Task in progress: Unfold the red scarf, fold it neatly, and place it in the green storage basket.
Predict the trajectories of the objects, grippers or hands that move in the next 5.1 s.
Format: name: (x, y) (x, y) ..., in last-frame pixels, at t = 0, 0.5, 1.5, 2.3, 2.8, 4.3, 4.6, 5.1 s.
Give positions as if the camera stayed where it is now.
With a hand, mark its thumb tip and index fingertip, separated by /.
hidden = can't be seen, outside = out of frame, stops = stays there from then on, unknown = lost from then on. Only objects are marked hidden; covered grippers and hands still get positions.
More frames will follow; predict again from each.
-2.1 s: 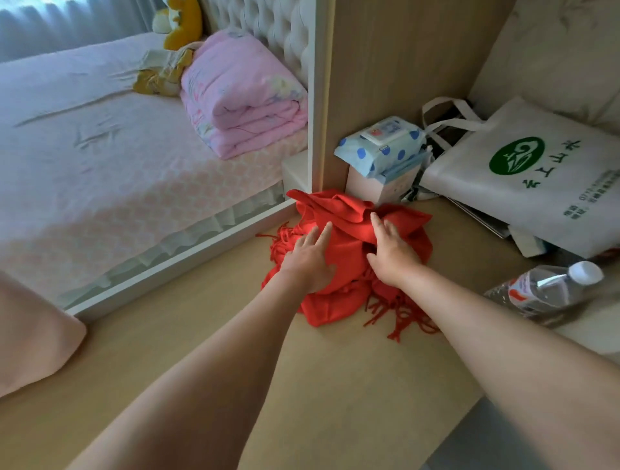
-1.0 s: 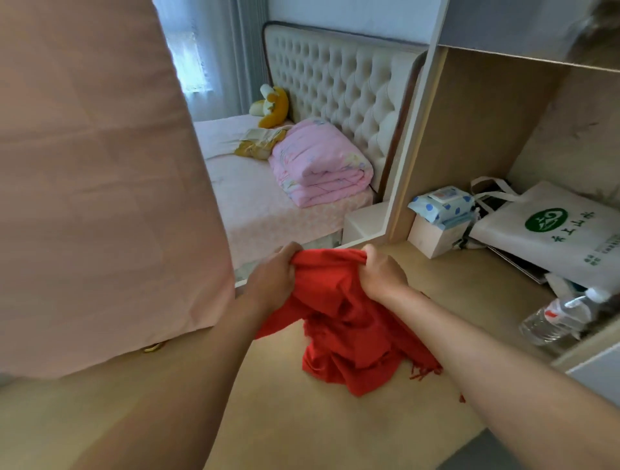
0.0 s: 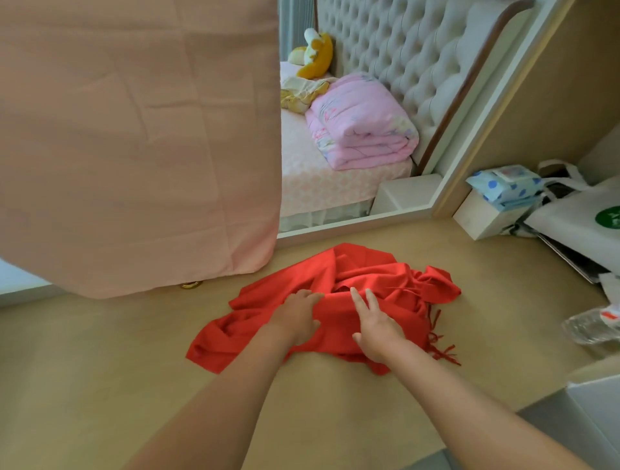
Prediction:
red fringed scarf: (271, 305) (256, 309) (250, 317) (231, 326) (228, 322) (207, 340) stops
red fringed scarf: (397, 310) (397, 310) (397, 310) (379, 320) (382, 316) (427, 289) (449, 246) (455, 244)
left hand: (318, 323)/(321, 292) (309, 283)/(322, 269) (280, 298)/(293, 267) (339, 289)/(345, 265) (323, 229)/(335, 220) (411, 272)/(412, 265) (437, 245)/(435, 231) (451, 241)/(443, 220)
right hand: (354, 333)/(354, 288) (330, 282)/(327, 277) (288, 288)/(281, 279) (369, 289)/(369, 290) (361, 263)/(363, 253) (442, 275)/(443, 259) (442, 279)/(440, 251) (461, 253)/(456, 237)

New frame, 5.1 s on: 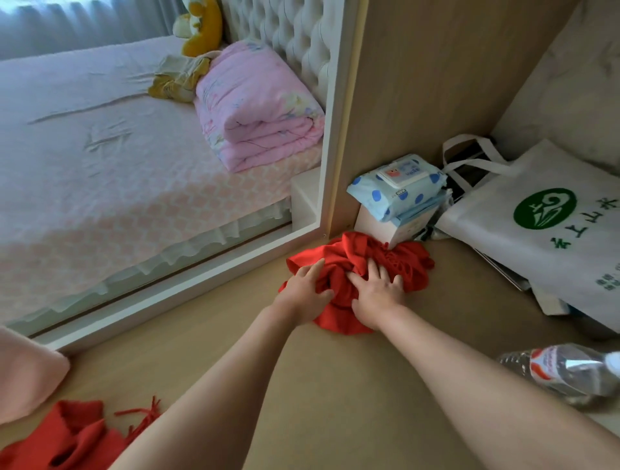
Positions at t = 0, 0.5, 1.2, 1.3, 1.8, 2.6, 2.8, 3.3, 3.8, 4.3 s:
red fringed scarf: (68, 441) (68, 441) (165, 441) (166, 439) (162, 416) (185, 385) (193, 383) (180, 385) (180, 415) (140, 443)
left hand: (331, 289)/(322, 255) (138, 377)/(146, 354) outside outside outside outside outside outside outside outside
right hand: (354, 297)/(349, 270) (158, 398)/(151, 384) outside outside outside outside outside outside outside outside

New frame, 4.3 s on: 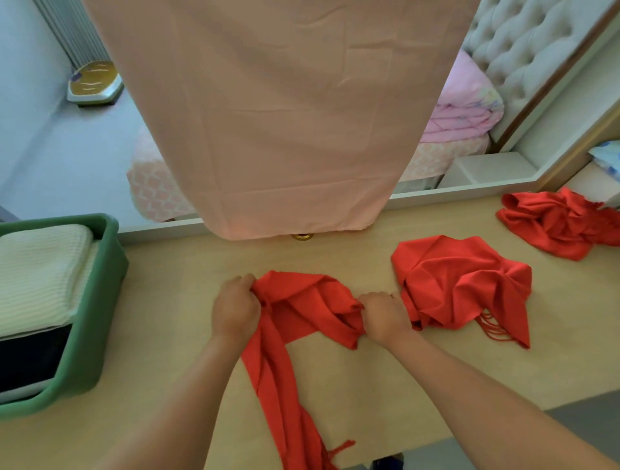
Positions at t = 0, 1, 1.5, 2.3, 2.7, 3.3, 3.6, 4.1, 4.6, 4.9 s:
red fringed scarf: (334, 305) (347, 327) (337, 285) (389, 335) (389, 320) (372, 235) (363, 247) (363, 255) (363, 248) (395, 249)
left hand: (245, 298)/(253, 297) (308, 310)/(308, 306) (277, 273)/(283, 255) (395, 353)/(366, 338) (365, 305)/(363, 305) (302, 223)/(299, 202) (337, 282)/(339, 275) (325, 297)/(322, 285) (400, 282)/(393, 255) (380, 244)/(377, 246)
right hand: (366, 308)/(358, 302) (379, 332)/(361, 318) (374, 277)/(374, 270) (418, 302)/(391, 290) (406, 281)/(404, 285) (415, 217)/(415, 205) (383, 292)/(380, 279) (420, 254)/(416, 262) (417, 239)/(444, 255) (436, 267)/(459, 268)

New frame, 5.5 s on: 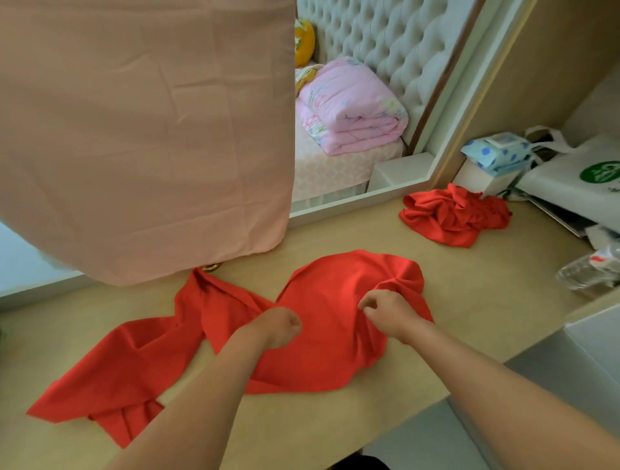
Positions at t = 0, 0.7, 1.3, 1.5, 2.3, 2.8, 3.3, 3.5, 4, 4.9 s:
red fringed scarf: (305, 334) (337, 298) (358, 284) (337, 281) (308, 290) (278, 287) (277, 290) (278, 295) (281, 298) (286, 323)
left hand: (295, 327)/(295, 333) (396, 320)/(391, 277) (364, 295)/(341, 268) (378, 293)/(360, 263) (177, 381)/(178, 342) (114, 332)/(121, 326) (172, 352)/(183, 326) (150, 361)/(173, 341) (224, 354)/(220, 325) (219, 376)/(199, 335)
right hand: (367, 310)/(358, 310) (438, 277)/(443, 273) (404, 270)/(398, 247) (409, 260)/(397, 240) (247, 329)/(229, 315) (221, 273)/(228, 280) (230, 335)/(226, 325) (247, 342)/(243, 331) (228, 294)/(234, 313) (293, 338)/(298, 308)

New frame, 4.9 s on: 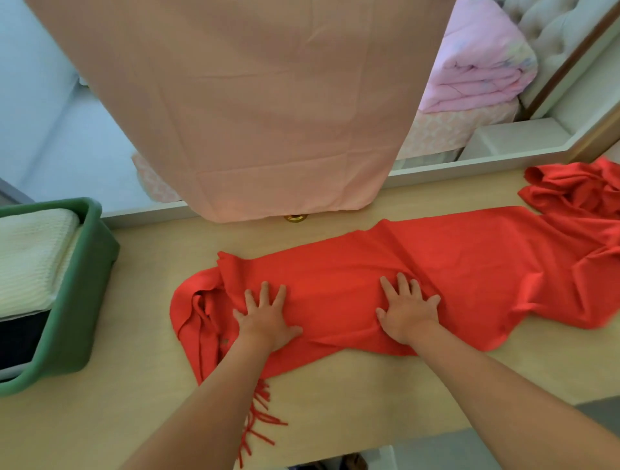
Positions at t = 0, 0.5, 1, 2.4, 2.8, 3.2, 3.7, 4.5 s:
red fringed scarf: (373, 289) (374, 295) (336, 295) (315, 332) (298, 321) (302, 318) (312, 310) (369, 283)
left hand: (301, 326)/(283, 283) (226, 337)/(201, 328) (120, 338)/(124, 331) (168, 380)/(170, 350) (151, 292)/(150, 291) (190, 324)/(202, 293) (193, 321)/(194, 296) (445, 295)/(439, 275)
right hand: (378, 305)/(385, 276) (289, 333)/(277, 323) (259, 341)/(252, 334) (218, 365)/(202, 339) (231, 330)/(234, 295) (233, 320)/(242, 288) (258, 317)/(276, 286) (498, 307)/(484, 285)

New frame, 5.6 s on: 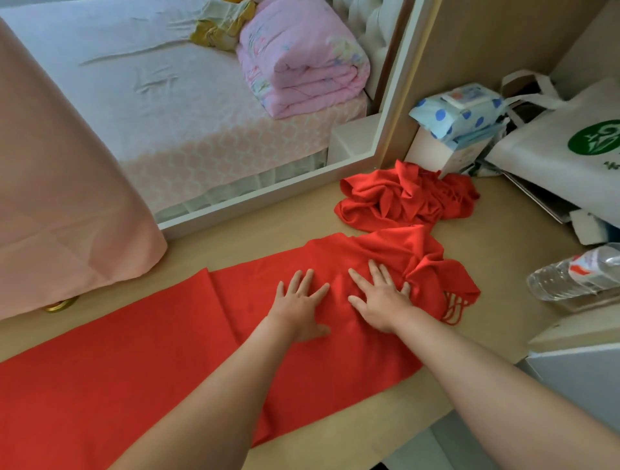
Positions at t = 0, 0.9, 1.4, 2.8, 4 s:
red fringed scarf: (232, 344) (254, 362) (234, 375) outside outside
left hand: (328, 330)/(328, 279) (344, 318)/(326, 278) (226, 371)/(208, 336) outside outside
right hand: (350, 296)/(352, 268) (368, 291)/(364, 258) (246, 360)/(235, 327) outside outside

